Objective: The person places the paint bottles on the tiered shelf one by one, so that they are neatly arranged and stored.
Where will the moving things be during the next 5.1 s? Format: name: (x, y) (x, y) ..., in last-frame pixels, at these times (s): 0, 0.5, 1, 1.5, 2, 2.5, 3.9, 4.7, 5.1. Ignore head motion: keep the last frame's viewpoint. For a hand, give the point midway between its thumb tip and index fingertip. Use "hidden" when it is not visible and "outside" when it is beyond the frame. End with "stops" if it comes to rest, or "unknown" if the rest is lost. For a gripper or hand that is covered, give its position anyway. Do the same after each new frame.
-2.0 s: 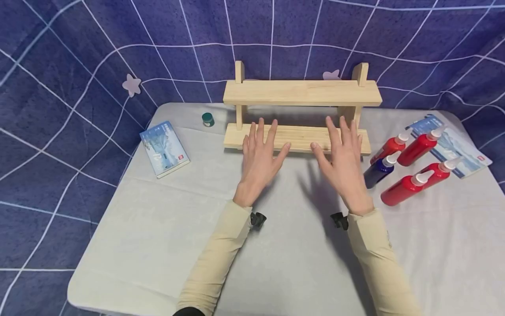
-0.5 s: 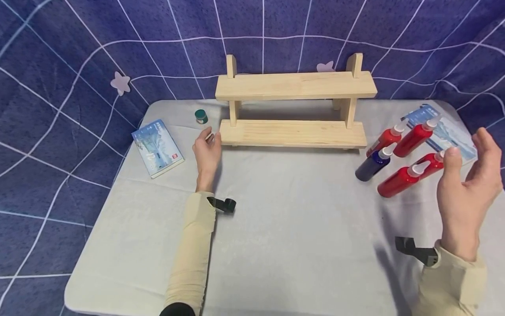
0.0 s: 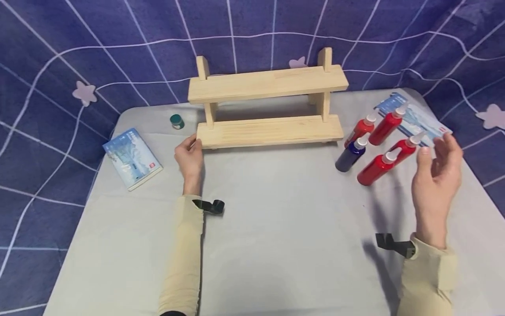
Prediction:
red paint bottle: (376, 169) (376, 169) (379, 168) (377, 170) (373, 172) (350, 171) (314, 123) (309, 93) (309, 79)
right hand: (428, 141) (391, 155) (374, 159) (368, 163) (364, 167) (344, 166) (307, 115) (301, 84) (302, 70)

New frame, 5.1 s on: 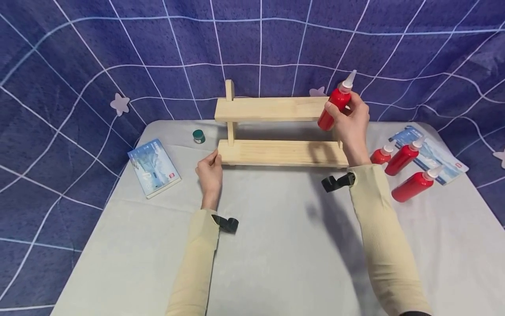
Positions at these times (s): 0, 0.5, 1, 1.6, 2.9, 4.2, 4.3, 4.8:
red paint bottle: (335, 106) (334, 96) (331, 92) stops
right hand: (326, 97) (325, 87) (323, 82) (321, 82) (394, 109) (373, 170) (371, 171) (362, 173)

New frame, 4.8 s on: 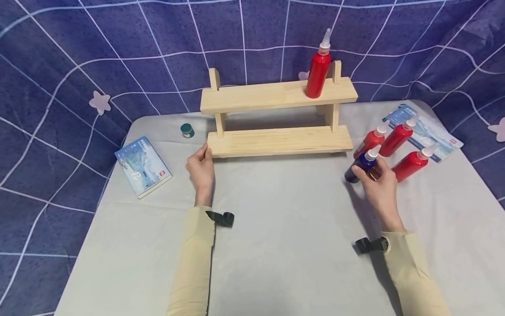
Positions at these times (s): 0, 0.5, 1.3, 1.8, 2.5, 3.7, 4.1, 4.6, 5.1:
dark blue paint bottle: (361, 166) (355, 160) (333, 142) (317, 125) (298, 101) (280, 82) stops
right hand: (354, 159) (347, 157) (325, 136) (307, 120) (287, 95) (268, 73) (266, 75) (271, 70) (288, 78)

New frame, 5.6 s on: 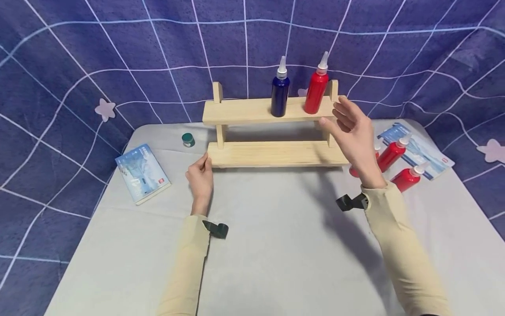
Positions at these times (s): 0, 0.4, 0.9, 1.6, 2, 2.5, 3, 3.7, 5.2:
red paint bottle: (406, 180) (406, 180) (406, 180) (402, 180) (404, 180) (396, 179) (376, 167) (342, 151) (331, 142)
right hand: (324, 109) (361, 117) (417, 131) (413, 165) (396, 174) (389, 174) (367, 162) (335, 148) (334, 128)

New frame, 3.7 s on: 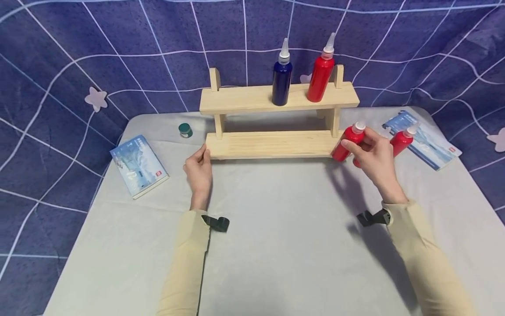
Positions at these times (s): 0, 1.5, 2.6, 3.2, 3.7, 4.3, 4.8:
red paint bottle: (348, 143) (337, 134) stops
orange-red paint bottle: (358, 162) (358, 162) (358, 162) (372, 152) (371, 151) (373, 157) (353, 158)
right hand: (339, 140) (339, 118) (399, 126) (373, 142) (362, 147) (367, 150) (348, 152)

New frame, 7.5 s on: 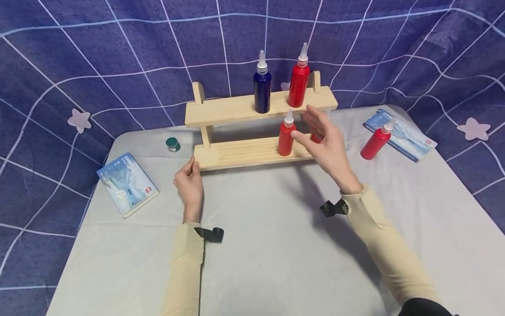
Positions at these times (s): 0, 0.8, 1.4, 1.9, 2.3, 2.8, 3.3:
red paint bottle: (376, 143) (376, 143) (376, 143) (375, 143) (375, 143) (371, 145) (358, 144)
right hand: (294, 120) (358, 115) (390, 126) (383, 131) (368, 137) (365, 137) (352, 138)

